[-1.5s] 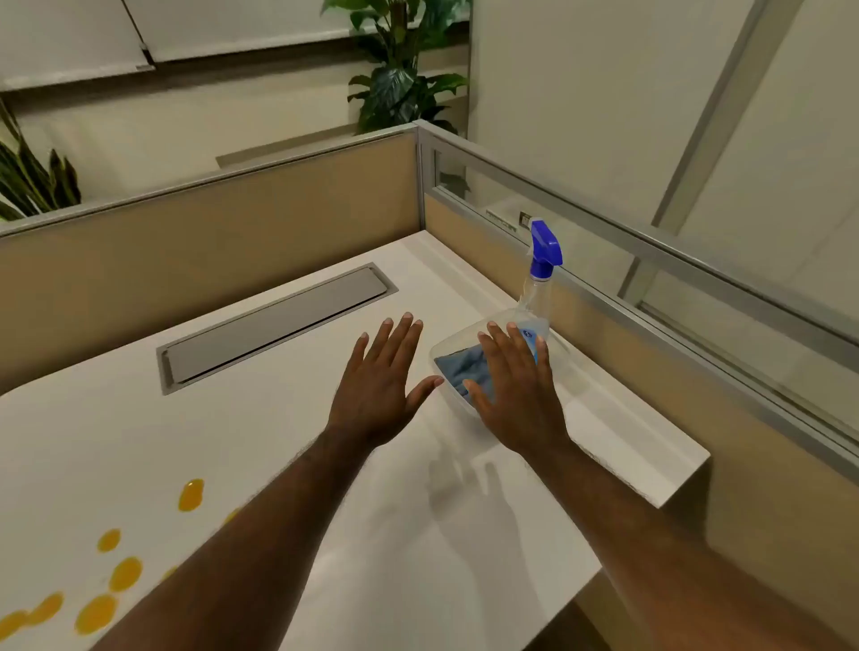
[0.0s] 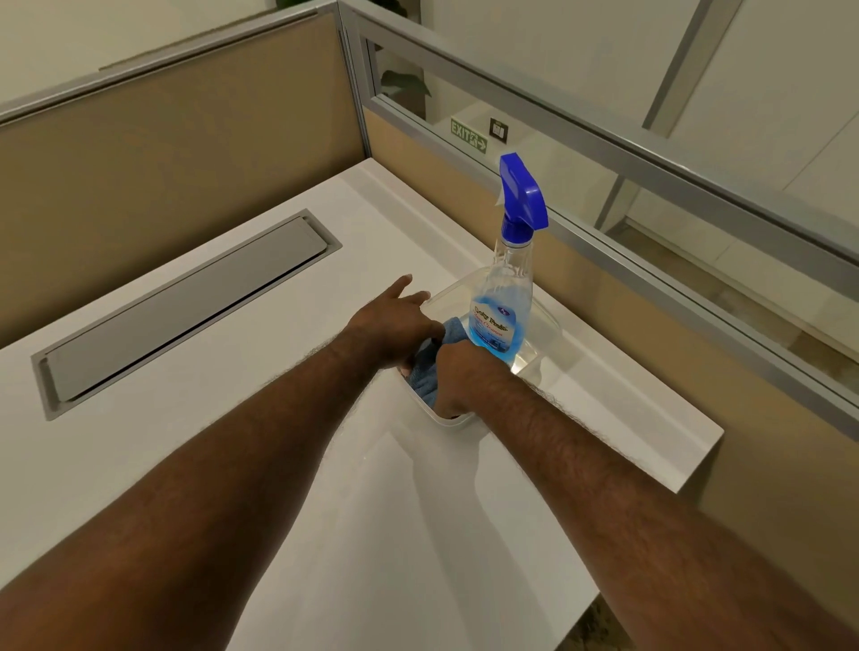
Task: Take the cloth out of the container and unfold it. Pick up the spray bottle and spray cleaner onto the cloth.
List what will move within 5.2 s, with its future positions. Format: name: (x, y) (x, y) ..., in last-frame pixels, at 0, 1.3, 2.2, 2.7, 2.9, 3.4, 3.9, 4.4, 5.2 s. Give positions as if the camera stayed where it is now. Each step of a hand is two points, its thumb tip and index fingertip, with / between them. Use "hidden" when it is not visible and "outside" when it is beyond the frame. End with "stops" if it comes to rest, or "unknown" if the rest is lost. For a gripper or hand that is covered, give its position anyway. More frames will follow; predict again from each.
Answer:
blue cloth: (431, 365) (361, 314) (239, 453) (143, 471) (133, 461) (151, 437) (48, 398) outside outside
spray bottle with blue nozzle: (507, 279) (507, 279) (507, 279) (507, 279) (504, 270) (503, 288) (445, 257) (256, 481) (263, 472)
left hand: (411, 365)/(436, 343) (272, 268)/(318, 252) (131, 439)/(187, 412) (49, 416)/(101, 417) (41, 413)/(85, 423) (58, 394)/(97, 410) outside outside outside
right hand: (438, 400)/(447, 362) (413, 255)/(403, 239) (268, 377)/(249, 416) (367, 329)/(386, 299) (461, 280)/(525, 243) (489, 205)/(496, 207) (398, 135)/(404, 130) (17, 437)/(44, 398) (149, 410)/(147, 394)

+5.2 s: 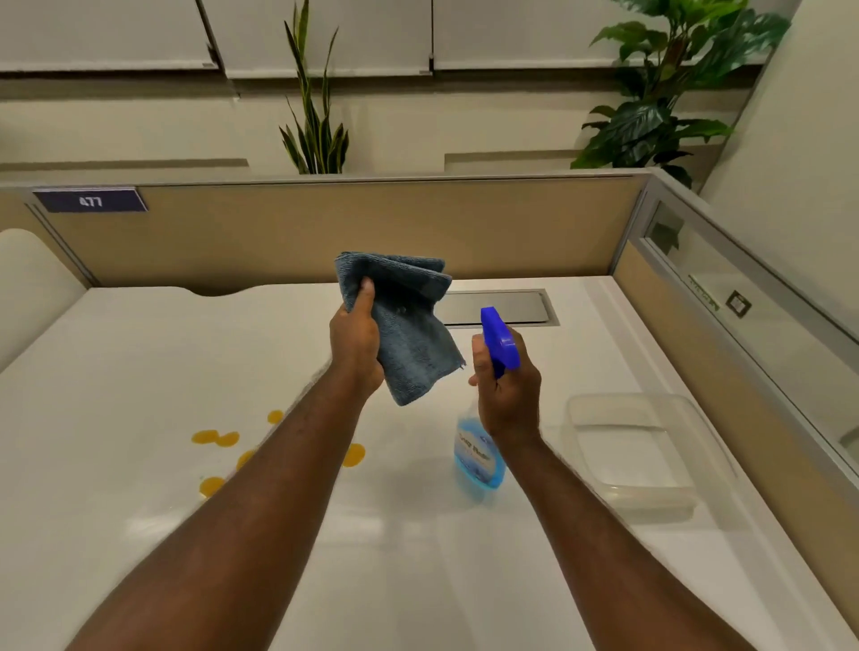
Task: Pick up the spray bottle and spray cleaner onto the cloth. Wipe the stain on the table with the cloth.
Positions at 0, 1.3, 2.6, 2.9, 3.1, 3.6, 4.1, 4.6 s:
blue cloth: (405, 322) (375, 398) (278, 518) (288, 437) (336, 426) (355, 476) (338, 468) (368, 455)
spray bottle with blue nozzle: (485, 416) (501, 428) stops
left hand: (373, 284)/(383, 295) (345, 355)/(359, 364) (232, 474)/(242, 452) (143, 469)/(128, 416) (113, 469)/(100, 418) (128, 489)/(124, 446) (155, 488)/(156, 450) (151, 487)/(154, 449)
right hand: (482, 342)/(489, 334) (493, 369)/(555, 356) (295, 455)/(284, 450) (313, 410)/(306, 414) (334, 420)/(362, 414) (326, 424)/(346, 424) (300, 450)/(332, 412) (334, 441)/(369, 409)

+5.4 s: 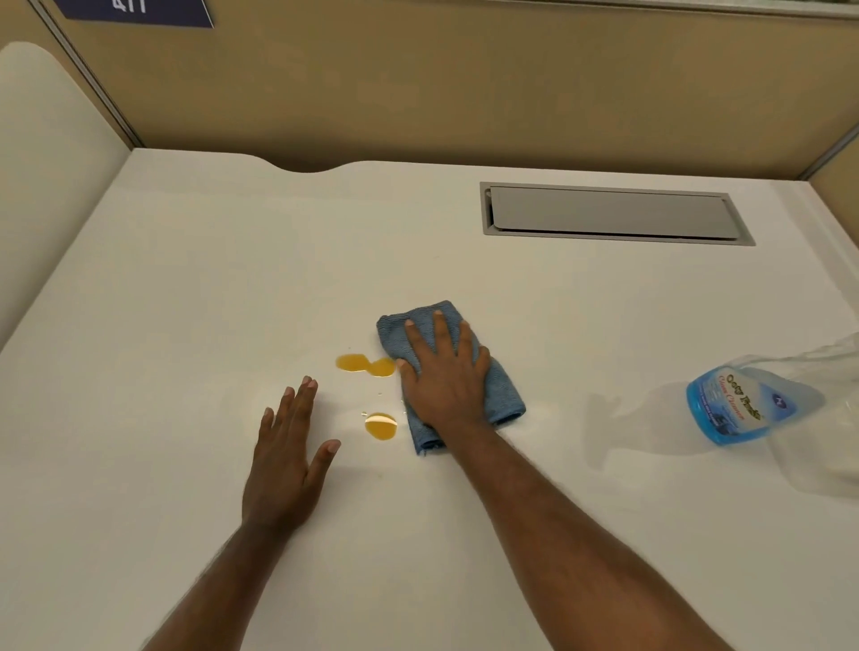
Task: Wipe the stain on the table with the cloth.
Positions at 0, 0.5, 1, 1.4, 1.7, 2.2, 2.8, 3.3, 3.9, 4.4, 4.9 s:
blue cloth: (444, 376) (549, 408) (489, 407) (415, 338) (327, 373) (489, 433) (494, 492) (286, 422) (513, 378) (582, 524) (354, 370)
left hand: (334, 434)/(312, 383) (336, 433)/(311, 382) (293, 437)/(275, 387) (275, 441)/(256, 390) (249, 438)/(222, 394) (246, 442)/(226, 397) (241, 444)/(230, 400) (181, 471)/(171, 428) (196, 472)/(189, 422) (208, 468)/(206, 416) (191, 477)/(189, 424)
right hand: (408, 363)/(419, 323) (512, 387)/(527, 352) (450, 378)/(473, 343) (374, 322)/(384, 289) (282, 373)/(279, 335) (459, 422)/(472, 381) (444, 462)/(466, 420) (233, 413)/(250, 368) (481, 355)/(501, 325) (533, 485)/(556, 448) (313, 356)/(319, 321)

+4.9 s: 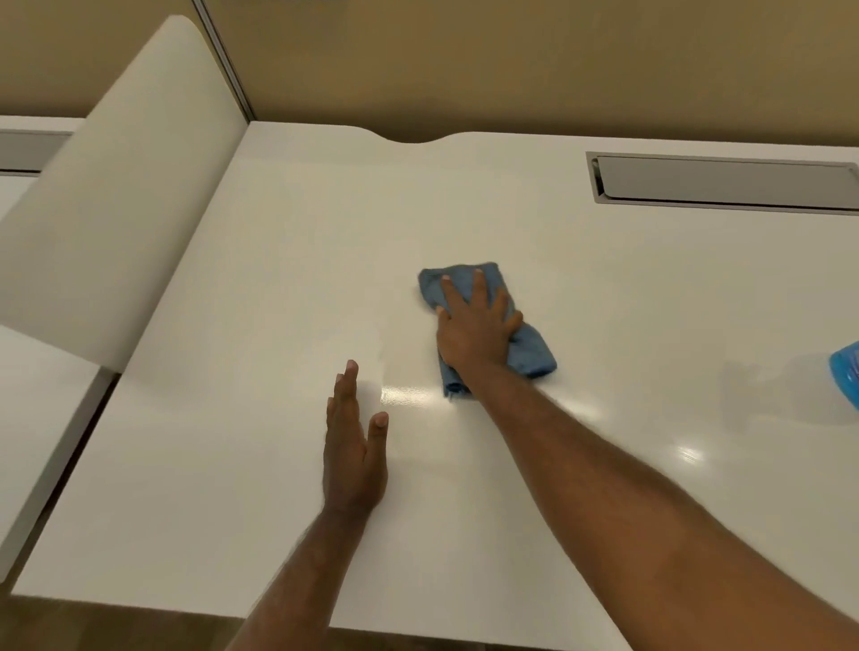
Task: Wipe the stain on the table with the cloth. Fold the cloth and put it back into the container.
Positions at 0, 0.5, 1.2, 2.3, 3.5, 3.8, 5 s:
blue cloth: (482, 328) (445, 393) (749, 423) outside outside outside outside
left hand: (376, 406)/(352, 364) (344, 410)/(321, 372) (430, 409)/(408, 354) outside outside outside outside
right hand: (445, 312)/(447, 280) (412, 430)/(386, 407) (721, 394)/(728, 358) outside outside outside outside

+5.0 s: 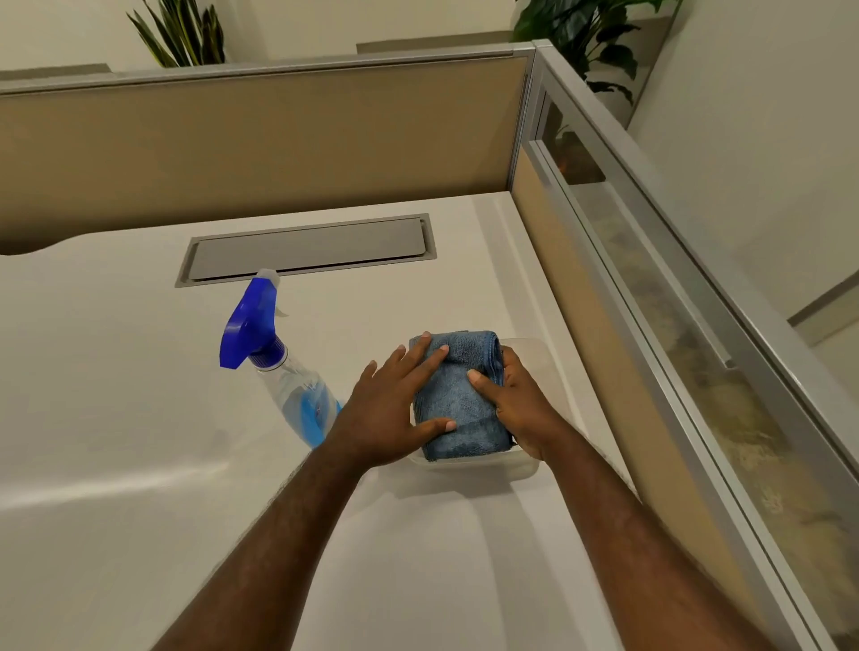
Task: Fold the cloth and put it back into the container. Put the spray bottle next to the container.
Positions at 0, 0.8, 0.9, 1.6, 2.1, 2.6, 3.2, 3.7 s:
blue cloth: (460, 395) (453, 406) (453, 406) (451, 406) (432, 420) stops
spray bottle with blue nozzle: (287, 378) (287, 378) (287, 378) (287, 378) (287, 378) (300, 381) (447, 306) (550, 347)
left hand: (455, 420)/(442, 342) (446, 427)/(443, 366) (446, 426)/(444, 366) (449, 445)/(447, 370) (375, 520)/(372, 480) (320, 497)/(280, 427) (344, 504)/(314, 438) (344, 501)/(314, 439)
right hand: (470, 370)/(472, 346) (457, 402)/(467, 387) (457, 402)/(477, 388) (452, 450)/(454, 377) (380, 386)/(398, 331) (262, 395)/(316, 361) (412, 319)/(471, 283) (516, 357)/(564, 331)

